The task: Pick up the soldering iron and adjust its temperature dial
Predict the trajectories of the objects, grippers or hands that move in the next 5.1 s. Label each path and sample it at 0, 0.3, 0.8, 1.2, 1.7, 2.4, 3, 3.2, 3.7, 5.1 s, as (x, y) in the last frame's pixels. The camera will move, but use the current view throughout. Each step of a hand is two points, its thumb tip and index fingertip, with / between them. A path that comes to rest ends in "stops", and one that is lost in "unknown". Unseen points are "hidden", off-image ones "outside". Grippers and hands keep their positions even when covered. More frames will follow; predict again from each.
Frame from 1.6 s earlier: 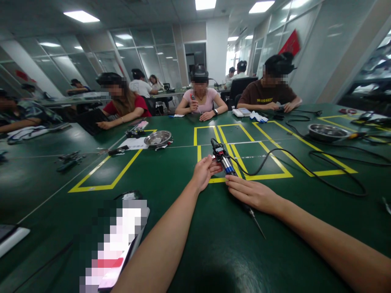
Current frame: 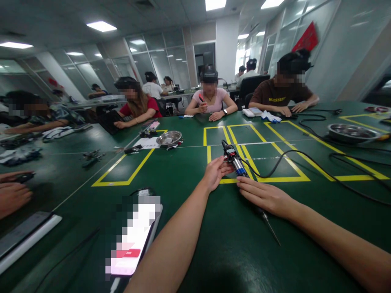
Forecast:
black corded soldering iron with blue and silver band: (243, 175) (242, 175) (242, 177) (292, 155) (315, 161) (317, 161) (259, 168) (248, 173) (238, 176) (240, 178)
left hand: (224, 157)/(228, 158) (224, 157)/(230, 159) (228, 158)/(233, 161) (226, 158)/(230, 159) (227, 159)/(229, 158) (227, 158)/(229, 159) (215, 151)/(222, 159) (222, 151)/(227, 157) (226, 158)/(228, 159) (222, 157)/(226, 158)
right hand: (251, 198)/(239, 194) (250, 198)/(237, 195) (242, 202)/(240, 201) (285, 164)/(279, 157) (302, 168)/(299, 158) (305, 161)/(303, 157) (256, 187)/(250, 186) (249, 198)/(246, 198) (243, 200)/(235, 199) (241, 178)/(239, 175)

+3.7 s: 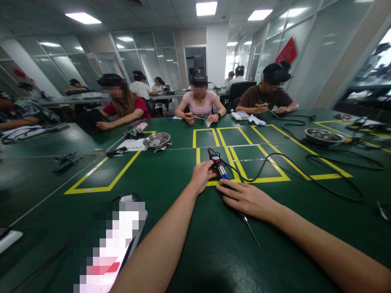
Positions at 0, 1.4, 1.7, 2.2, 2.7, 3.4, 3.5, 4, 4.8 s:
right hand: (231, 203)/(222, 202) (229, 180)/(227, 178) (228, 182)/(227, 178) (229, 182)/(229, 177) (231, 182)/(234, 179) (230, 182)/(227, 183) (230, 182)/(227, 182) stops

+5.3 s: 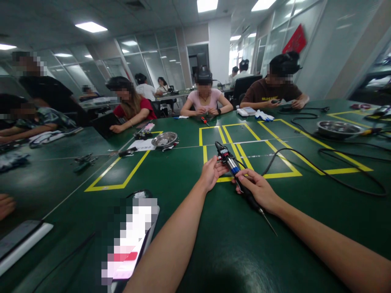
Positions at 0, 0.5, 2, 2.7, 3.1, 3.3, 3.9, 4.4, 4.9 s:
black corded soldering iron with blue and silver band: (239, 174) (236, 174) (311, 159) (307, 158) (269, 156) (245, 169) (235, 174) (237, 175) (240, 176)
right hand: (240, 177)/(237, 176) (236, 187)/(232, 177) (314, 154)/(317, 147) (301, 154)/(299, 149) (261, 164)/(255, 158) (241, 180)/(235, 173) (238, 188)/(237, 172) (238, 185)/(243, 172) (239, 177)/(238, 180)

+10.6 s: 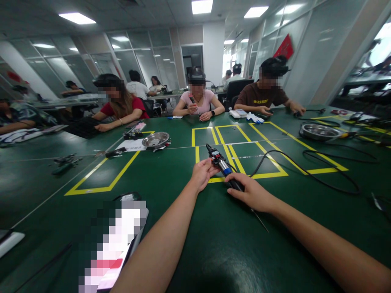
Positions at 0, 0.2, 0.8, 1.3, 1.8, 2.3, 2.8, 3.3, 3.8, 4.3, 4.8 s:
black corded soldering iron with blue and silver band: (230, 175) (233, 174) (305, 161) (292, 154) (231, 172) stops
right hand: (229, 192)/(226, 183) (231, 184)/(230, 180) (314, 157)/(303, 151) (286, 153)/(293, 150) (230, 183)/(224, 174) (231, 185)/(224, 178) stops

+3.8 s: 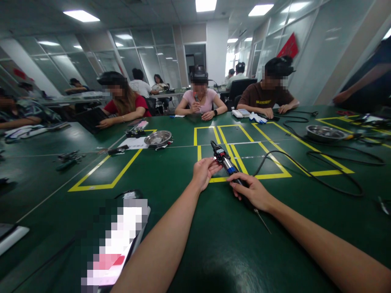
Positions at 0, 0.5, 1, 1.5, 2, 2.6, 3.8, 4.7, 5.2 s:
right hand: (233, 184)/(228, 180) (233, 184)/(228, 180) (233, 185)/(228, 180) (233, 184)/(228, 180) (233, 185)/(228, 180) (233, 185)/(229, 181) (230, 193)/(223, 178) (232, 186)/(228, 185) unknown

